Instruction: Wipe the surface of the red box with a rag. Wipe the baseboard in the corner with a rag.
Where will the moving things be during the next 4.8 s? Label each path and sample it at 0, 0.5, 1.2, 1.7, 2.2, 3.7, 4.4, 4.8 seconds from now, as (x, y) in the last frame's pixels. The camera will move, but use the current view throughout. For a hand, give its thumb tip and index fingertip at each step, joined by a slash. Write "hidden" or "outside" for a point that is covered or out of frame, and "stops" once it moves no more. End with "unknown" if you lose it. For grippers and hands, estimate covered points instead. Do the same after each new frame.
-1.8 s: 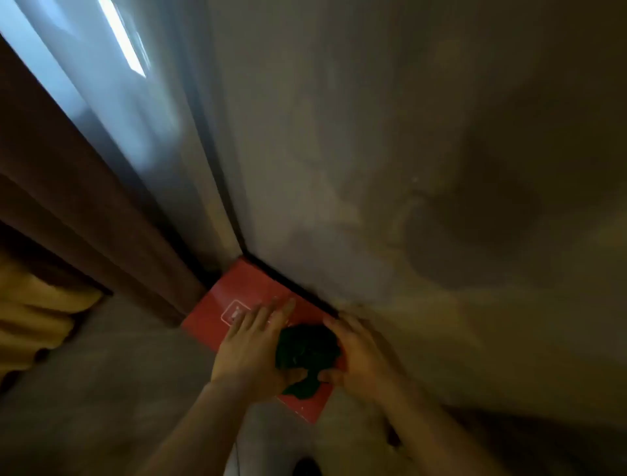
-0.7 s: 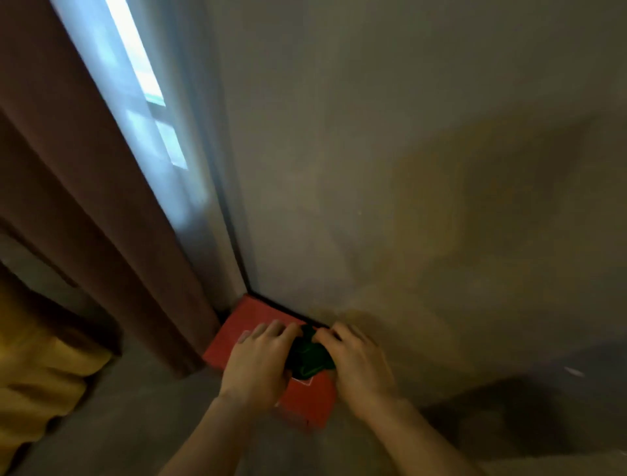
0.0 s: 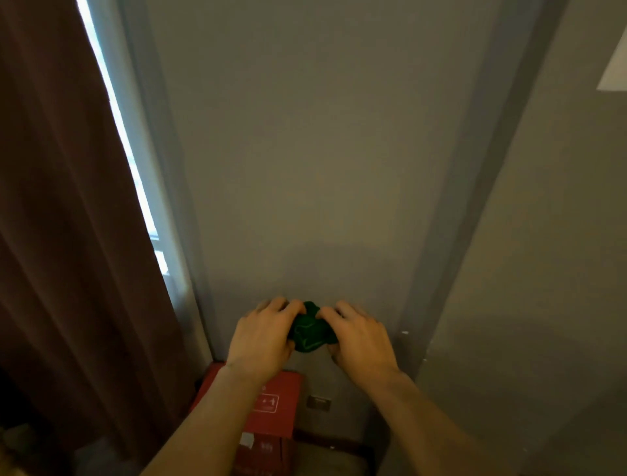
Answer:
dark green rag: (312, 329) (412, 328) (388, 397) (356, 451) outside (332, 452) (354, 456) outside
left hand: (294, 335)/(303, 309) (389, 336)/(402, 306) (381, 403)/(384, 380) (352, 455)/(353, 434) outside/(328, 460) outside/(313, 456) outside/(312, 455) outside/(334, 455)
right hand: (332, 338)/(318, 312) (430, 346)/(422, 318) (394, 422)/(381, 385) (357, 469)/(351, 444) outside/(344, 475) (332, 459)/(328, 451) (351, 464)/(348, 458) outside/(345, 471)

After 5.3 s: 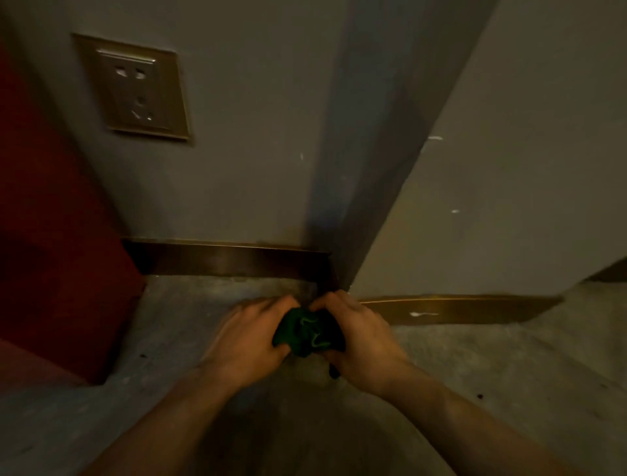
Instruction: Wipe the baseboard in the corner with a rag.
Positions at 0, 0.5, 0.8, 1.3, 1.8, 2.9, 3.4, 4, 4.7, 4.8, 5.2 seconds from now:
dark green rag: (310, 333) (349, 359) (370, 373) (428, 392) (406, 361) (452, 338) (466, 339) (489, 377) (492, 387) (490, 383) (483, 372)
left hand: (290, 347)/(296, 317) (330, 362)/(342, 321) (352, 378)/(362, 333) (420, 403)/(419, 371) (428, 431)/(377, 345) (432, 418)/(378, 344) (432, 417)/(379, 340) (486, 398)/(489, 325) (468, 388)/(487, 363) (468, 383)/(487, 365) (491, 390)/(469, 322)
right hand: (318, 351)/(310, 313) (374, 372)/(357, 342) (393, 391)/(379, 355) (442, 409)/(414, 371) (431, 374)/(403, 341) (484, 352)/(455, 319) (483, 361)/(472, 326) (492, 383)/(499, 357) (504, 406)/(513, 379) (489, 406)/(503, 371) (493, 384)/(497, 353)

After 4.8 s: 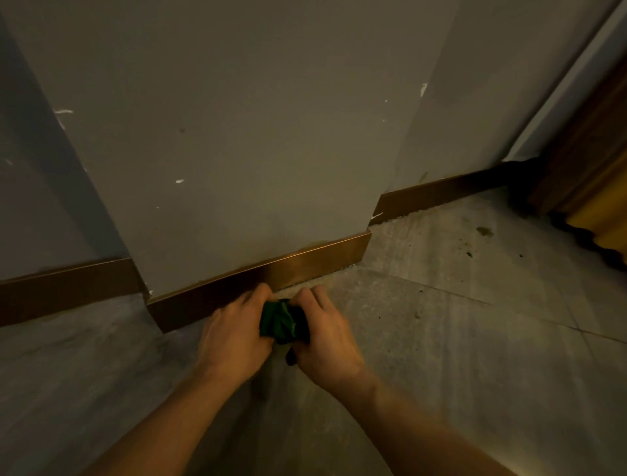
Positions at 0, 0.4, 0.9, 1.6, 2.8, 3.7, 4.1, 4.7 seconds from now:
dark green rag: (284, 323) (300, 315) (300, 291) (320, 313) (460, 261) outside (516, 154) (414, 227)
left hand: (273, 331)/(275, 309) (310, 328)/(284, 276) (312, 349)/(275, 306) (322, 331)/(309, 272) (429, 268)/(444, 231) (597, 96)/(591, 74) (503, 161)/(495, 146) (401, 231)/(398, 211)
right hand: (290, 343)/(287, 309) (311, 322)/(304, 294) (311, 279)/(304, 263) (318, 309)/(325, 295) (484, 278)/(474, 239) outside/(613, 73) (537, 157)/(514, 137) (424, 230)/(413, 216)

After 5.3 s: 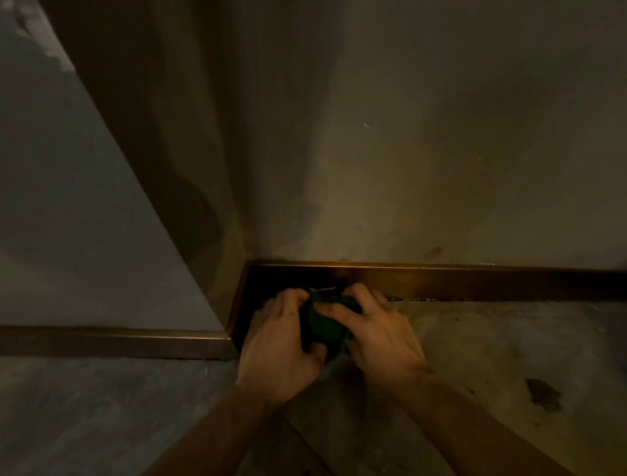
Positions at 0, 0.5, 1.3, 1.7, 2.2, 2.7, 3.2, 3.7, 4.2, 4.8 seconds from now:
dark green rag: (328, 319) (305, 308) (331, 310) (365, 307) (405, 309) (406, 309) (359, 326) (339, 339) (344, 377) (348, 398)
left hand: (323, 343)/(311, 297) (344, 367)/(281, 300) (340, 370)/(281, 302) (340, 368)/(282, 302) (352, 375)/(291, 298) (338, 357)/(287, 292) (367, 381)/(338, 274) (317, 355)/(322, 314) (316, 370)/(334, 328) (301, 379)/(323, 326)
right hand: (339, 341)/(318, 304) (314, 318)/(297, 297) (356, 322)/(336, 297) (393, 322)/(368, 295) (430, 329)/(405, 288) (431, 321)/(420, 289) (373, 327)/(362, 292) (325, 385)/(346, 327) (358, 394)/(352, 343) (394, 428)/(367, 346)

